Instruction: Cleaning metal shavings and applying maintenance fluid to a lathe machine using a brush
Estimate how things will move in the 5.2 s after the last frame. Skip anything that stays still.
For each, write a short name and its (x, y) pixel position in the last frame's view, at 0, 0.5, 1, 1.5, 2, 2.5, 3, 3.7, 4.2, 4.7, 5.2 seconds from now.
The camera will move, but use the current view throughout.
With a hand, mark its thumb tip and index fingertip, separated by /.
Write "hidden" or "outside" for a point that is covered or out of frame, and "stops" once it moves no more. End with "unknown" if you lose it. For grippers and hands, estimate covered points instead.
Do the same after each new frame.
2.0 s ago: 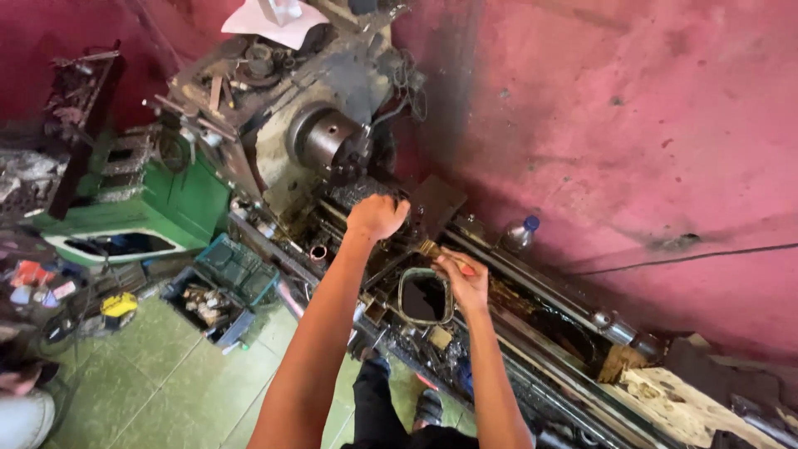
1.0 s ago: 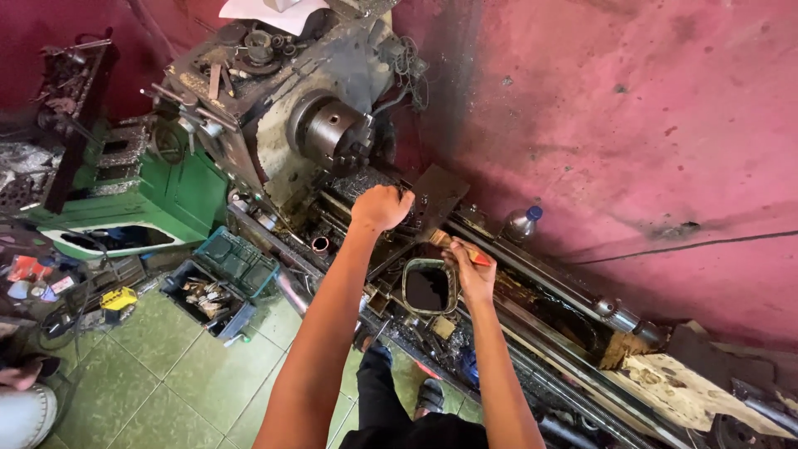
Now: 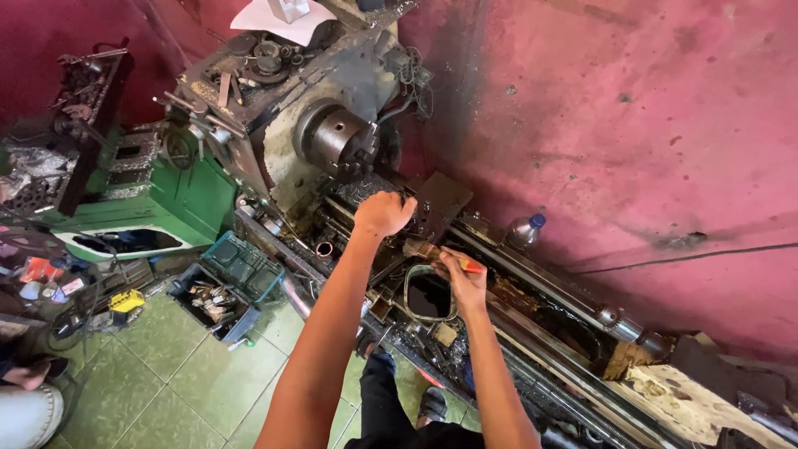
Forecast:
paintbrush with orange-tipped wooden handle: (443, 256) (431, 258) (438, 258) (428, 253) (428, 257) (417, 259) (434, 256) (418, 264) (406, 278) (400, 286) (417, 277)
right hand: (437, 253)/(439, 249) (426, 255)/(430, 247) (431, 252)/(433, 248) (422, 253)/(423, 244) (422, 254)/(423, 248) (415, 257)/(414, 253) (424, 256)/(427, 252) (412, 271)/(413, 257) (400, 285)/(401, 273) (392, 292)/(393, 282) (411, 285)/(414, 270)

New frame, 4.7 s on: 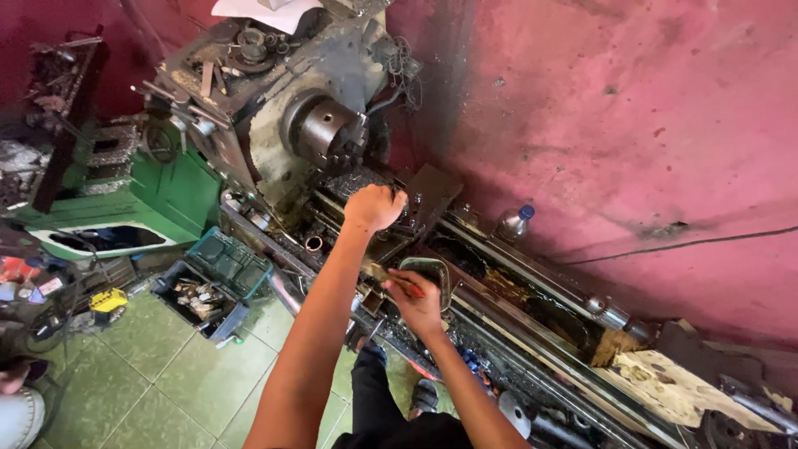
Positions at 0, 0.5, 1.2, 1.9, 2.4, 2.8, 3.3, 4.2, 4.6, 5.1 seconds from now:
paintbrush with orange-tipped wooden handle: (390, 278) (408, 268) (440, 259) (452, 243) (443, 252) (430, 254) (411, 274) (390, 290) (402, 272) (399, 257)
right hand: (382, 284)/(384, 275) (402, 276)/(404, 261) (435, 258)/(437, 252) (440, 242)/(444, 237) (432, 248)/(434, 243) (418, 252)/(420, 247) (406, 277)/(407, 267) (380, 290)/(379, 279) (402, 274)/(402, 263) (399, 263)/(395, 254)

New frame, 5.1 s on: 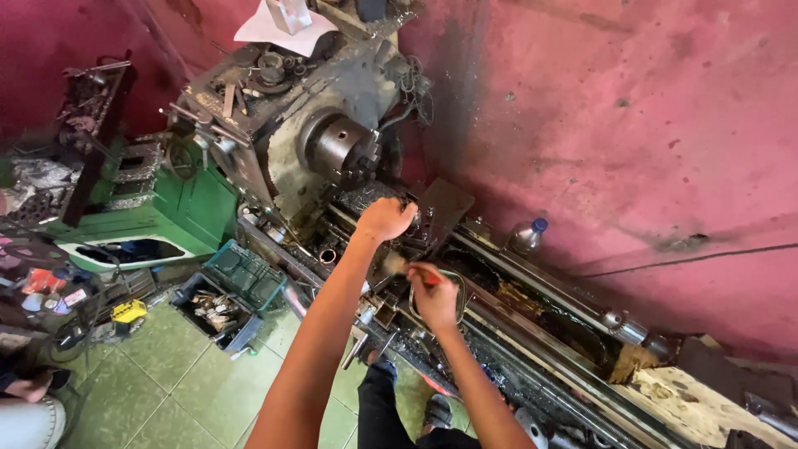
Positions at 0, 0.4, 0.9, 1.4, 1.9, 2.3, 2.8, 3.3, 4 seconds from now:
paintbrush with orange-tipped wooden handle: (411, 269) (415, 268) (400, 275) (402, 270) (394, 272) (385, 274) (395, 282) (401, 278) (395, 284)
left hand: (418, 209)/(401, 221) (418, 213)/(398, 222) (348, 270)/(333, 265) (360, 267)/(352, 276) (353, 268)/(350, 279) stops
right hand: (411, 275)/(407, 267) (411, 275)/(407, 266) (398, 285)/(392, 277) (398, 279)/(397, 268) (388, 273)/(388, 265) (386, 284)/(379, 274) (392, 289)/(389, 277) (397, 282)/(399, 272) (386, 291)/(389, 279)

